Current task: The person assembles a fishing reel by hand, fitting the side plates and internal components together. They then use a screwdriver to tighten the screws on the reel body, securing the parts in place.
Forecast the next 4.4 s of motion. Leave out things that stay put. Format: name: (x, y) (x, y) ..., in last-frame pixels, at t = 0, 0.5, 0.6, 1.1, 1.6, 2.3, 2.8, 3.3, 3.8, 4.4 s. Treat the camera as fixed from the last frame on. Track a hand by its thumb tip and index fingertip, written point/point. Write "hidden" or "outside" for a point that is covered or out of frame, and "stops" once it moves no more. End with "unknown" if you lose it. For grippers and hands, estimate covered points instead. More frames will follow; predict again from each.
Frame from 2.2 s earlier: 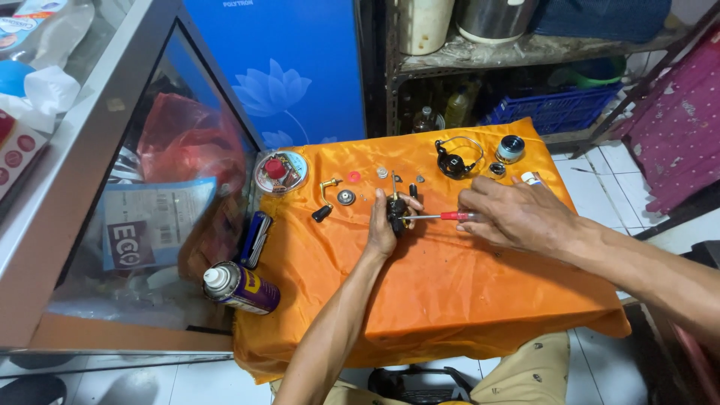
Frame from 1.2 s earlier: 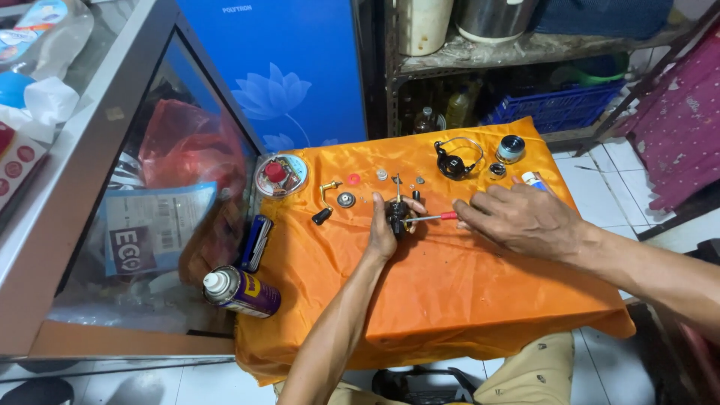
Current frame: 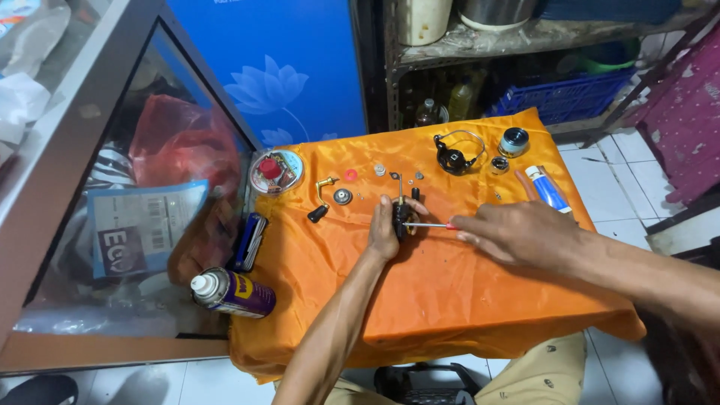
black fishing reel body: (402, 217) (405, 220) (405, 220) (406, 224) (403, 221) (407, 223) (407, 222) (407, 224) (412, 222) (385, 212)
red-handled screwdriver: (453, 226) (456, 230) (455, 234) (457, 233) (453, 233) (458, 235) (458, 238) (460, 241) (462, 237) (492, 235)
left hand: (381, 193)/(426, 211) (383, 197)/(429, 212) (383, 198)/(428, 211) (388, 204)/(428, 217) (378, 206)/(426, 215) (383, 208)/(432, 217) (373, 201)/(433, 215) (375, 201)/(434, 217) (384, 201)/(439, 215) (378, 210)/(406, 180)
right hand: (462, 239)/(450, 225) (482, 238)/(459, 227) (475, 246)/(459, 233) (490, 237)/(461, 224) (487, 237)/(455, 224) (497, 241)/(464, 229) (481, 243)/(463, 235) (477, 258)/(470, 242) (473, 244)/(461, 242) (502, 254)/(498, 246)

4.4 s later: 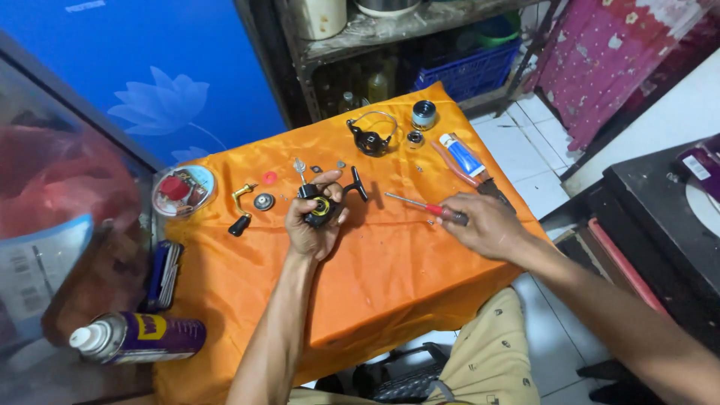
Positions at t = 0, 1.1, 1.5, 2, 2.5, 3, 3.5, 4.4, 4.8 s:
black fishing reel body: (321, 206) (334, 203) (333, 193) (335, 203) (342, 208) (371, 217) (361, 214) (368, 216) (361, 212)
red-handled screwdriver: (432, 209) (443, 223) (446, 196) (384, 179) (389, 156) (396, 137) (416, 153) (382, 186) (383, 172)
left hand: (311, 205)/(337, 170) (315, 192)/(345, 172) (310, 181)/(337, 176) (313, 180)/(343, 179) (321, 193)/(344, 183) (386, 227)/(391, 217) (384, 213)/(378, 196) (399, 223)/(377, 187) (381, 218)/(378, 182)
right hand: (444, 226)/(439, 219) (457, 233)/(451, 223) (440, 219)/(440, 218) (378, 206)/(382, 209) (373, 180)/(371, 177) (384, 158)/(382, 154) (399, 156)/(403, 152) (382, 204)/(387, 204) (380, 201)/(378, 196)

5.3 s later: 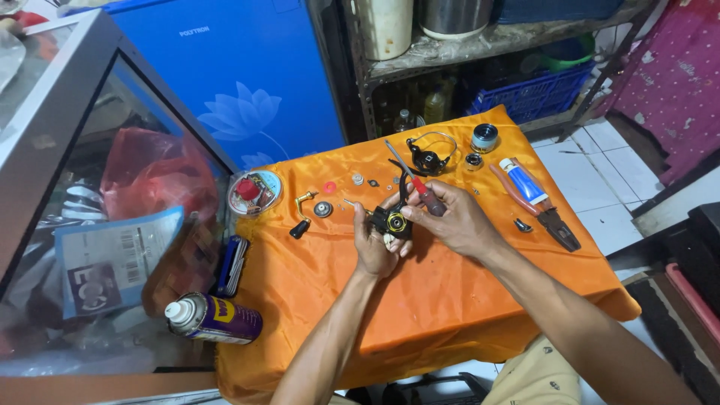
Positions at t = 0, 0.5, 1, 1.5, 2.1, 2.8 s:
black fishing reel body: (393, 223) (389, 214) (380, 219) (380, 222) (380, 226) (377, 230)
red-handled screwdriver: (419, 185) (420, 189) (449, 222) (435, 220) stops
left hand: (349, 199)/(407, 186) (361, 197)/(399, 184) (366, 220)/(389, 185) (369, 226)/(389, 193) (374, 243)/(386, 194) (374, 249)/(388, 212)
right hand: (404, 215)/(410, 204) (425, 214)/(418, 192) (477, 237)/(471, 218) (460, 234)/(452, 216) (462, 235)/(466, 220) (457, 234)/(465, 220)

